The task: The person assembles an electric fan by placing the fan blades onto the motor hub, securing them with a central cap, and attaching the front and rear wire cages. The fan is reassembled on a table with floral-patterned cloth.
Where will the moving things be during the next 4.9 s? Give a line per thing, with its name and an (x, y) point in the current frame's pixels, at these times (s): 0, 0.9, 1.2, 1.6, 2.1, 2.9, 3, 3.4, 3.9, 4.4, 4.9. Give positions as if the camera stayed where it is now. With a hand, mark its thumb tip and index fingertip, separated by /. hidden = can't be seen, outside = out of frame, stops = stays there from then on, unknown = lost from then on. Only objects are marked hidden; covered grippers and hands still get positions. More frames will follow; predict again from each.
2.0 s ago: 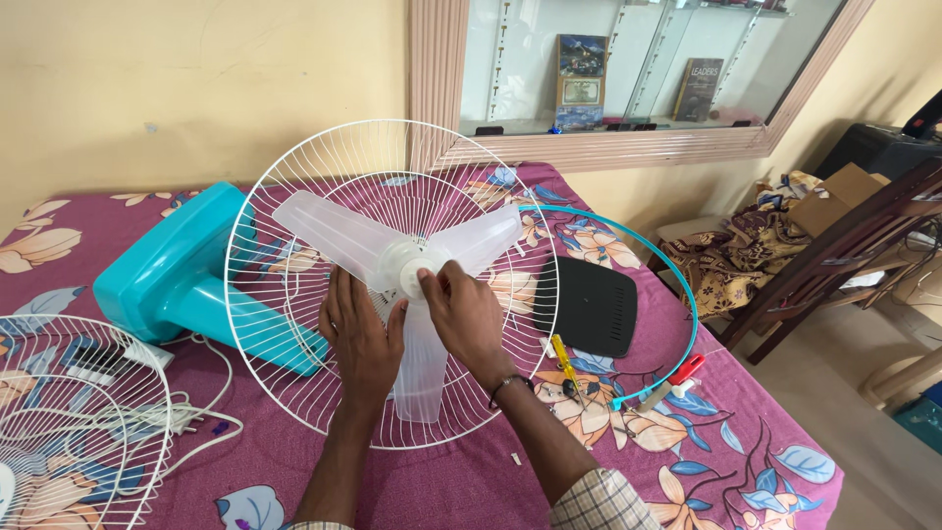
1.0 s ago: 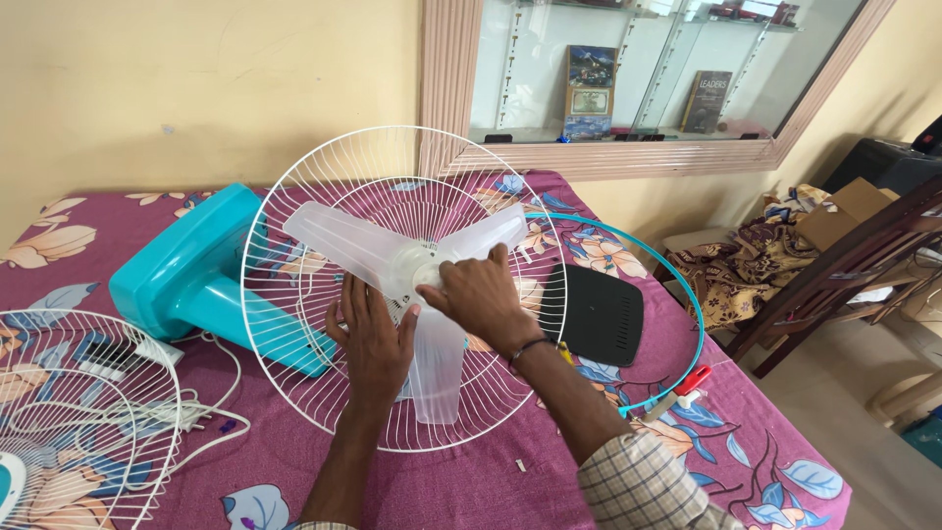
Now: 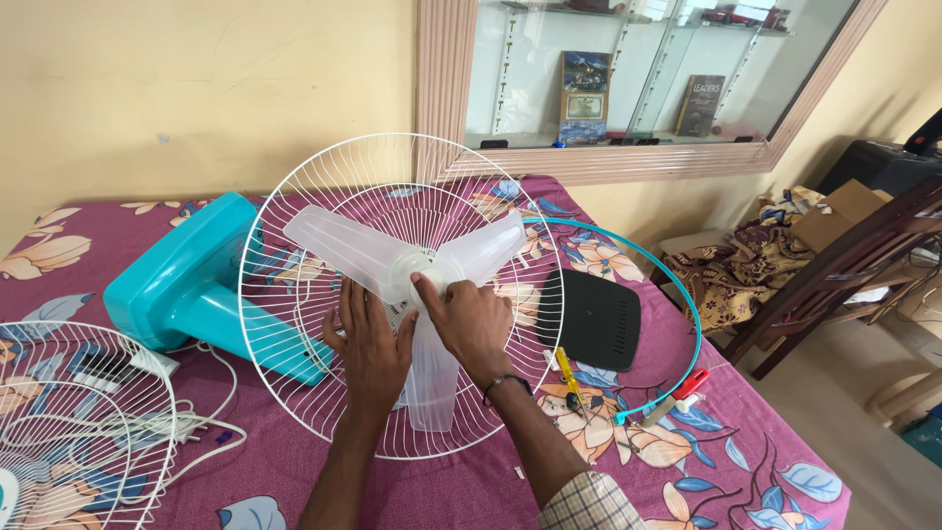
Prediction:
left hand: (414, 313)/(369, 281) (415, 313)/(366, 281) (415, 315)/(367, 281) (413, 314)/(363, 280) (413, 313)/(364, 281) (409, 313)/(360, 280) (410, 313)/(360, 280) (412, 314)/(364, 281) (411, 312)/(345, 282) stops
right hand: (417, 279)/(447, 315) (414, 288)/(458, 304) (412, 296)/(461, 297) (426, 306)/(453, 310) (427, 287)/(452, 289) (410, 291)/(444, 292) (409, 293)/(441, 284) (414, 300)/(438, 277) (446, 284)/(457, 298) (409, 283)/(440, 306) (410, 289)/(446, 300)

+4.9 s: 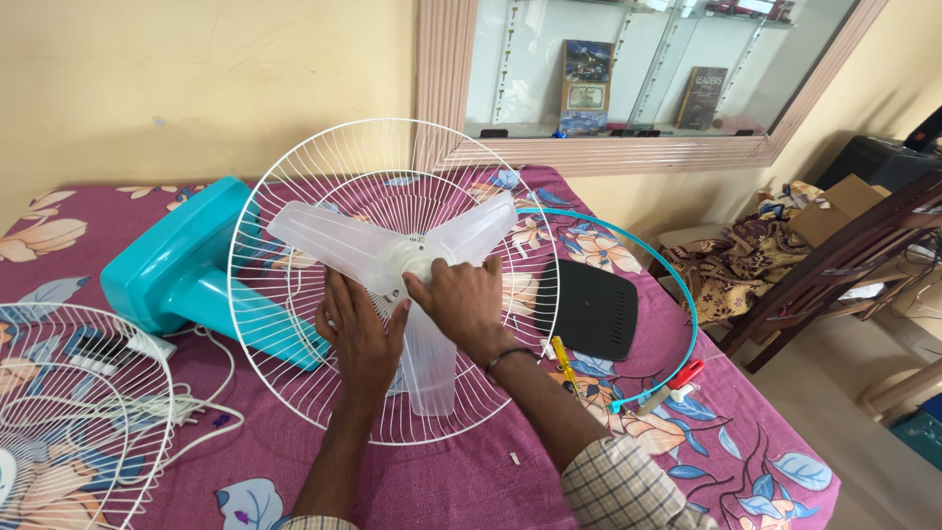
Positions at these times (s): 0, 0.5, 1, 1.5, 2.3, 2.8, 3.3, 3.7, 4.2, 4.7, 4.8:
left hand: (408, 302)/(347, 270) (410, 303)/(348, 270) (412, 304)/(350, 269) (411, 304)/(351, 269) (410, 305)/(351, 271) (412, 304)/(350, 265) (405, 304)/(333, 271) (418, 333)/(379, 300) (361, 335)/(321, 306) (276, 353)/(228, 337) (276, 351)/(249, 339)
right hand: (407, 278)/(443, 289) (410, 281)/(450, 289) (423, 284)/(454, 298) (407, 279)/(439, 288) (411, 285)/(441, 274) (440, 321)/(454, 296) (494, 341)/(505, 323) (501, 339)/(501, 341) (501, 341)/(502, 353) (533, 335)/(556, 311) (538, 330)/(565, 312)

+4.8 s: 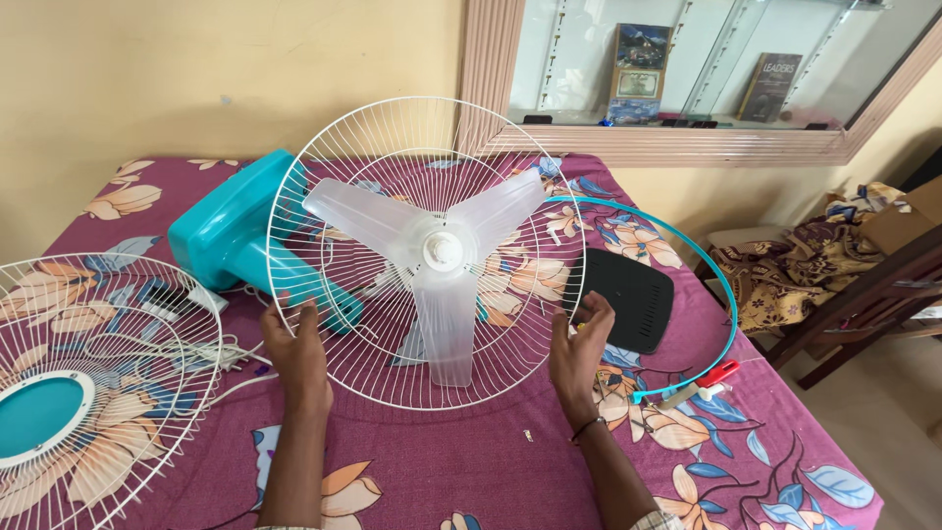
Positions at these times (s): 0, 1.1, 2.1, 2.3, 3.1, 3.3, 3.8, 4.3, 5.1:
left hand: (311, 304)/(288, 292) (314, 315)/(292, 308) (384, 315)/(381, 295) (382, 315)/(384, 300) (337, 307)/(295, 285) (350, 305)/(320, 285) (470, 351)/(413, 290) (470, 357)/(413, 293) (472, 359)/(417, 294)
right hand: (560, 307)/(588, 292) (562, 310)/(549, 314) (480, 337)/(471, 321) (479, 338)/(476, 335) (483, 319)/(491, 302) (461, 289)/(479, 271) (417, 249)/(455, 260) (416, 254)/(453, 260) (424, 266)/(452, 252)

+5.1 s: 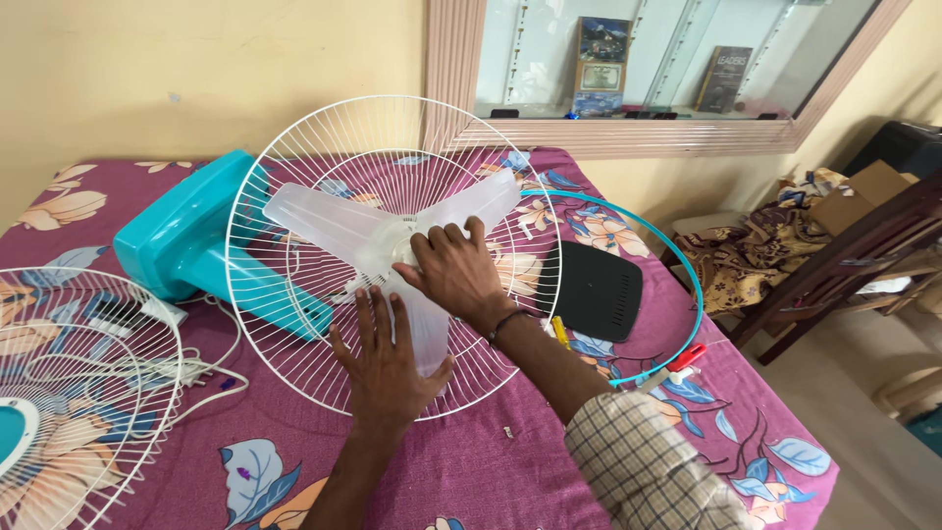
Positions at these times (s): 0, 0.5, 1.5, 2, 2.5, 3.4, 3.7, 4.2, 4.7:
left hand: (450, 360)/(390, 296) (452, 361)/(391, 302) (315, 315)/(249, 300) (250, 329)/(257, 311) (261, 332)/(260, 315) (219, 335)/(201, 314) (198, 331)/(200, 327) (241, 336)/(233, 330) (272, 335)/(268, 327)
right hand: (397, 267)/(424, 251) (493, 302)/(502, 293) (526, 329)/(533, 316) (511, 332)/(542, 306) (489, 340)/(532, 295) (478, 360)/(477, 356) (463, 367)/(472, 366) (452, 350)/(453, 335) (435, 355)/(447, 317)

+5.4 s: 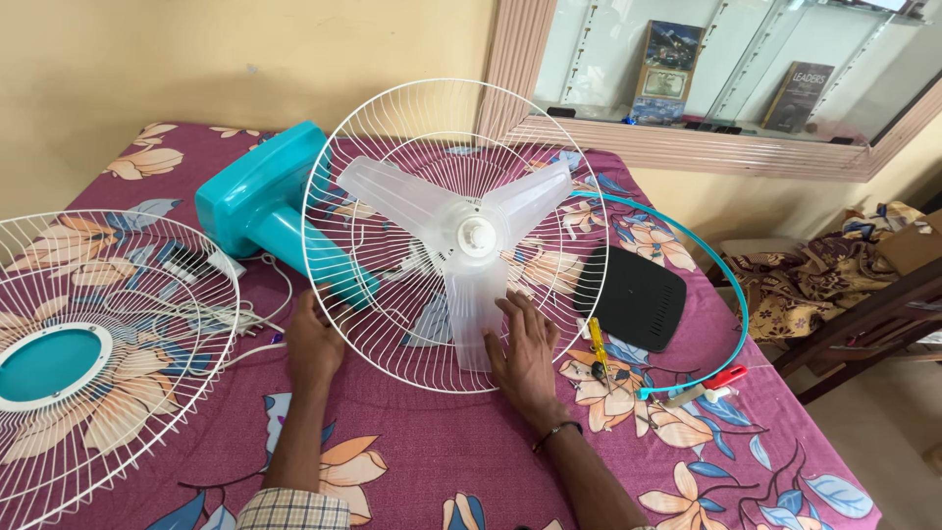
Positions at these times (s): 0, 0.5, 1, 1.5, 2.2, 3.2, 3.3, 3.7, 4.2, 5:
front wire cage with teal badge: (56, 352) (56, 352) (56, 352) (51, 367) (34, 303) (421, 154) (433, 162) (481, 179) (502, 174) (466, 146)
left hand: (349, 310)/(329, 293) (304, 303)/(298, 287) (273, 317)/(252, 296) (232, 365)/(234, 368) (228, 347)/(211, 318) (481, 305)/(491, 294) (485, 321)/(497, 308) (501, 355)/(502, 336) (381, 282)/(306, 256) (320, 266)/(325, 237)
right hand: (488, 332)/(502, 300) (484, 332)/(495, 303) (466, 344)/(473, 319) (454, 355)/(456, 326) (465, 352)/(470, 323) (570, 314)/(590, 287) (584, 315)/(586, 284) (561, 314)/(562, 293) (558, 317)/(559, 295) (488, 363)/(511, 316)

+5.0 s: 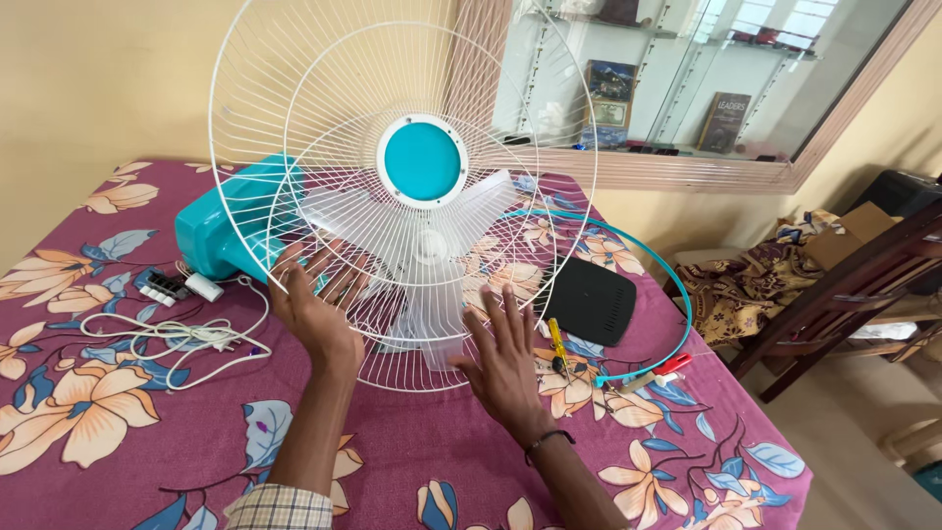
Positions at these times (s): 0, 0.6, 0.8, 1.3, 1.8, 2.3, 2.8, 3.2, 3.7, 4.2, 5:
front wire cage with teal badge: (422, 160) (454, 157) (488, 145) (521, 152) (531, 151) (594, 148) (507, 183) (463, 227) (432, 236) (416, 238) (438, 224)
left hand: (294, 267)/(299, 243) (316, 271)/(345, 233) (391, 262)/(417, 259) (512, 295)/(537, 286) (508, 250)/(542, 256) (466, 217)/(490, 246) (361, 219)/(359, 235) (315, 266)/(304, 258) (300, 282)/(268, 269) (298, 290)/(263, 272) (315, 259)/(279, 242)
right hand: (452, 354)/(470, 309) (474, 313)/(459, 292) (488, 313)/(472, 284) (503, 322)/(496, 294) (511, 331)/(512, 309) (532, 338)/(532, 307) (561, 321)/(543, 303) (564, 289)/(565, 288) (540, 290)/(549, 289) (530, 285)/(547, 286) (535, 291)/(560, 283)

